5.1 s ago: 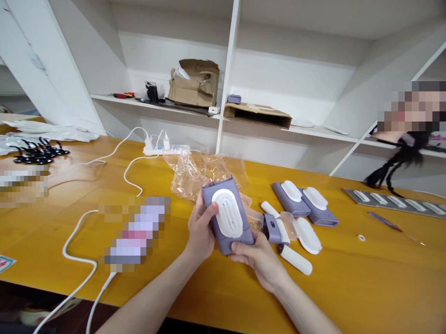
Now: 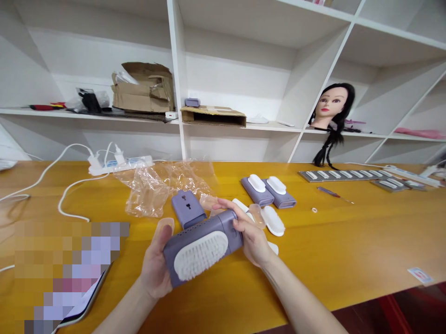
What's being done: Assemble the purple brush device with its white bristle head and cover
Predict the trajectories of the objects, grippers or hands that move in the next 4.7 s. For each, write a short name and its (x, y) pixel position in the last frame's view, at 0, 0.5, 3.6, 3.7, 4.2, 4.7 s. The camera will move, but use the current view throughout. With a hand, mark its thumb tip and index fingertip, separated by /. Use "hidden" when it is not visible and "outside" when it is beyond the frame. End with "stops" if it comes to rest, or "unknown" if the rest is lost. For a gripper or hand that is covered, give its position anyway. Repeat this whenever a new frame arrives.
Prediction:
purple brush device with white bristle head: (203, 248) (199, 246) (225, 236) (220, 236) (221, 222) (207, 215)
left hand: (175, 226)/(198, 234) (174, 225)/(185, 226) (209, 260)/(213, 204) (205, 252)/(213, 205) (204, 243)/(207, 198) (181, 212)/(190, 203)
right hand: (232, 222)/(220, 201) (227, 244)/(224, 225) (230, 219)/(223, 202) (230, 218)/(223, 203) (231, 213)/(230, 203) (226, 214)/(228, 208)

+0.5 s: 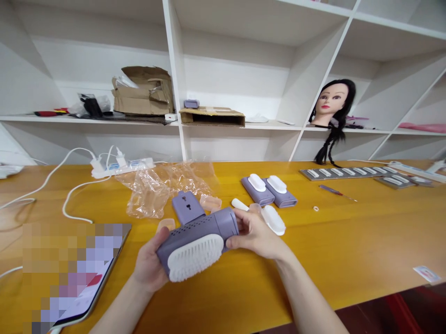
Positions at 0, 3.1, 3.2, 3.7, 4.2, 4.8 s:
purple brush device with white bristle head: (198, 246) (224, 236) (219, 236) (219, 222) (206, 216) (188, 228)
left hand: (173, 225)/(184, 226) (207, 260)/(210, 204) (203, 251)/(210, 205) (201, 243)/(205, 198) (179, 212)/(189, 204) (149, 202)/(163, 194)
right hand: (225, 244)/(223, 225) (229, 218)/(223, 202) (229, 218)/(222, 203) (230, 213)/(229, 203) (225, 214)/(227, 208) (206, 242)/(207, 228)

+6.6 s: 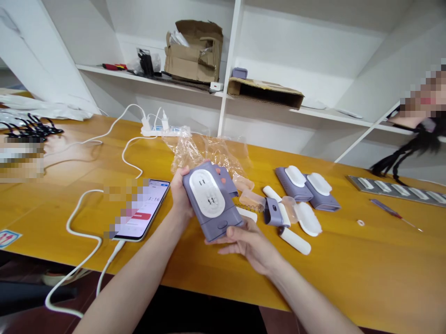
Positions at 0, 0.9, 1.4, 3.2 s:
purple brush device with white bristle head: (211, 203) (251, 187) (247, 195) (229, 200)
left hand: (193, 167)/(210, 161) (220, 186)/(221, 171) (261, 233)/(245, 201) (227, 192)/(238, 188)
right hand: (223, 230)/(219, 222) (242, 219)/(252, 222) unknown

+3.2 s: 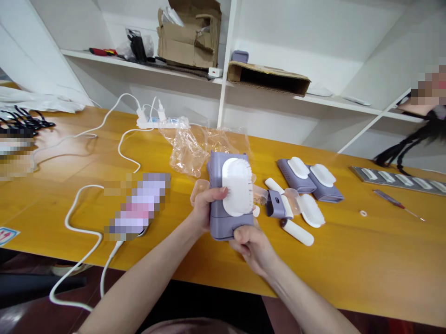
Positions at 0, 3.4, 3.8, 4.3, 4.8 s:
left hand: (230, 187)/(241, 181) (232, 180)/(230, 184) (224, 173)/(229, 173) unknown
right hand: (235, 234)/(249, 238) (238, 210)/(239, 185) (235, 207)/(244, 173) (234, 212)/(243, 174) (236, 216)/(246, 174)

